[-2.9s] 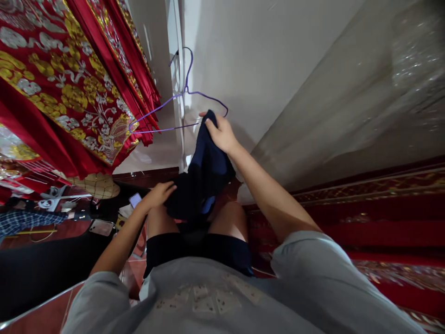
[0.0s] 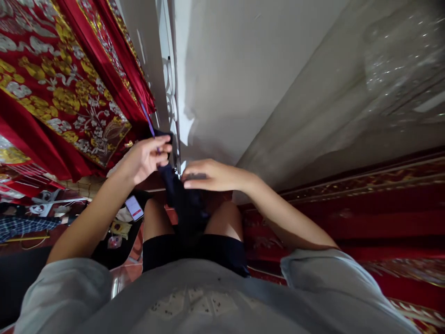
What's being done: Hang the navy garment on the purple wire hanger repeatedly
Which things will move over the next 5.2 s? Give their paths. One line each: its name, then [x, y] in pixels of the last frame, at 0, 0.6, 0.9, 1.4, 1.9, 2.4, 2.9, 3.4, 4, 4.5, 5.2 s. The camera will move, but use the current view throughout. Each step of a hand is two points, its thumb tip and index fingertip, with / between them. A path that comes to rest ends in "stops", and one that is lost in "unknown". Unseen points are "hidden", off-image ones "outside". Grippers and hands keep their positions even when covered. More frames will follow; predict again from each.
navy garment: [184, 199] [182, 168] [189, 142] [189, 161] [186, 159] [175, 149] [183, 150] [184, 152] [187, 158] [187, 149] [187, 183]
purple wire hanger: hidden [152, 138] [171, 82] [176, 115] [174, 113] stops
right hand: [188, 185]/[185, 180] [217, 104]/[208, 114] [251, 80]/[237, 81] [252, 122]/[231, 123] [239, 137]/[235, 138] [179, 173]/[182, 183] [180, 177]/[182, 185] [181, 104]/[185, 119] [183, 141]/[186, 148] [181, 159]/[183, 168] [186, 156]/[183, 151]

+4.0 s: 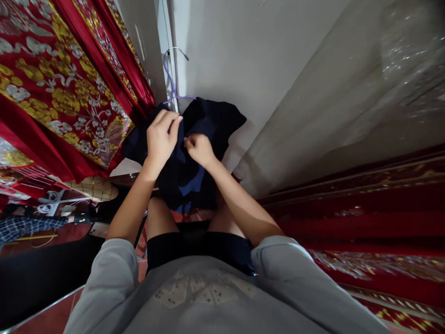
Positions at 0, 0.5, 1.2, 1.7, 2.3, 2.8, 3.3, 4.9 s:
navy garment: [189, 158] [189, 148] [189, 182] [180, 180] [181, 177] [192, 155] [191, 154] [199, 157]
purple wire hanger: [175, 109] [175, 109] [175, 109] [175, 109] [184, 116] [175, 114] [172, 114] [197, 108]
right hand: [184, 140]/[188, 147] [183, 159]/[186, 167] [187, 155]/[184, 150] [192, 139]/[195, 143] [205, 145]/[202, 134] [236, 124]/[232, 120] [209, 121]/[213, 130] [253, 106]/[251, 119]

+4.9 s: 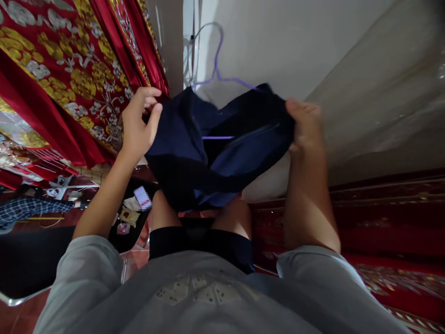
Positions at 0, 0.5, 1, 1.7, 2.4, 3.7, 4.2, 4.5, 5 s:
navy garment: [212, 150] [207, 149] [206, 143] [203, 142] [202, 141] [198, 143] [196, 182] [203, 165] [199, 167]
purple wire hanger: [217, 96] [203, 101] [206, 98] [206, 98] [206, 98] [206, 98] [206, 98] [206, 98] [210, 99]
left hand: [166, 109]/[164, 101] [183, 146]/[184, 138] [194, 148]/[198, 145] [188, 177]/[190, 169] [205, 182]/[203, 186] unknown
right hand: [278, 98]/[273, 113] [261, 103]/[256, 117] [206, 156]/[205, 171] [199, 179]/[202, 190] [210, 121]/[207, 136] [200, 147]/[198, 158] [198, 158]/[195, 158] [206, 117]/[204, 114] [228, 130]/[238, 137]

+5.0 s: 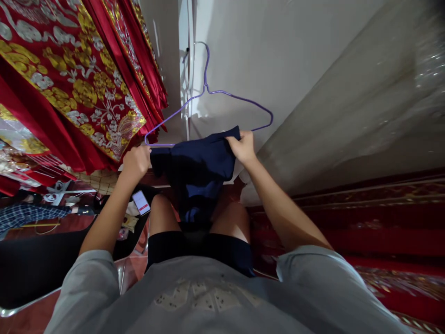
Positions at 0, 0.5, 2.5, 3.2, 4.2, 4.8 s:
navy garment: [197, 172] [192, 168] [207, 150] [190, 177] [194, 147] [196, 148]
purple wire hanger: [207, 108] [208, 107] [175, 87] [168, 151] [191, 112] [191, 112]
left hand: [148, 151]/[148, 154] [145, 128]/[149, 125] [171, 106]/[184, 104] [157, 141]/[150, 134] [196, 183]/[185, 165] [199, 191]/[188, 172]
right hand: [225, 135]/[235, 143] [224, 139]/[236, 148] [248, 147]/[234, 131] [232, 133]/[227, 146] [200, 181]/[203, 182] [201, 185]/[203, 192]

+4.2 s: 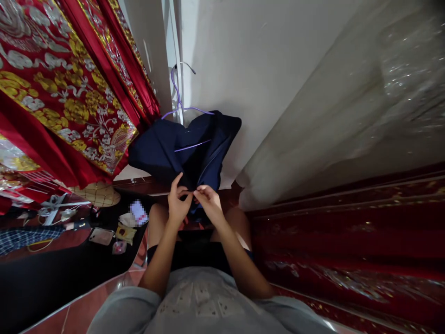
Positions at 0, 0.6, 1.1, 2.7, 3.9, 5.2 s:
navy garment: [188, 156] [190, 157] [189, 157] [196, 161] [190, 188] [186, 184]
purple wire hanger: [183, 122] [183, 122] [183, 122] [183, 122] [183, 122] [196, 123]
left hand: [192, 192]/[181, 174] [195, 199]/[183, 181] [193, 196]/[192, 193] [161, 177]/[166, 180] [152, 198]/[157, 198] [155, 142]/[164, 137]
right hand: [196, 190]/[199, 190] [197, 193]/[200, 200] [194, 184]/[196, 191] [197, 166]/[198, 175] [207, 147]/[211, 150] [206, 153]/[206, 156]

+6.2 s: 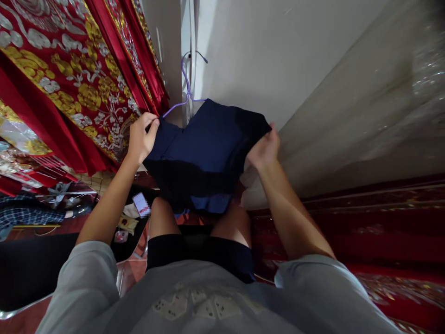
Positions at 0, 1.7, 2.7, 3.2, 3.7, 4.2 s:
navy garment: [203, 156] [198, 155] [182, 158] [200, 151] [199, 146] [197, 147]
purple wire hanger: [191, 109] [225, 104] [196, 110] stops
right hand: [243, 124]/[229, 121] [231, 133]/[250, 107] [193, 181]/[194, 185] [198, 188]/[205, 200] [199, 187]/[201, 194] [200, 188]/[200, 192]

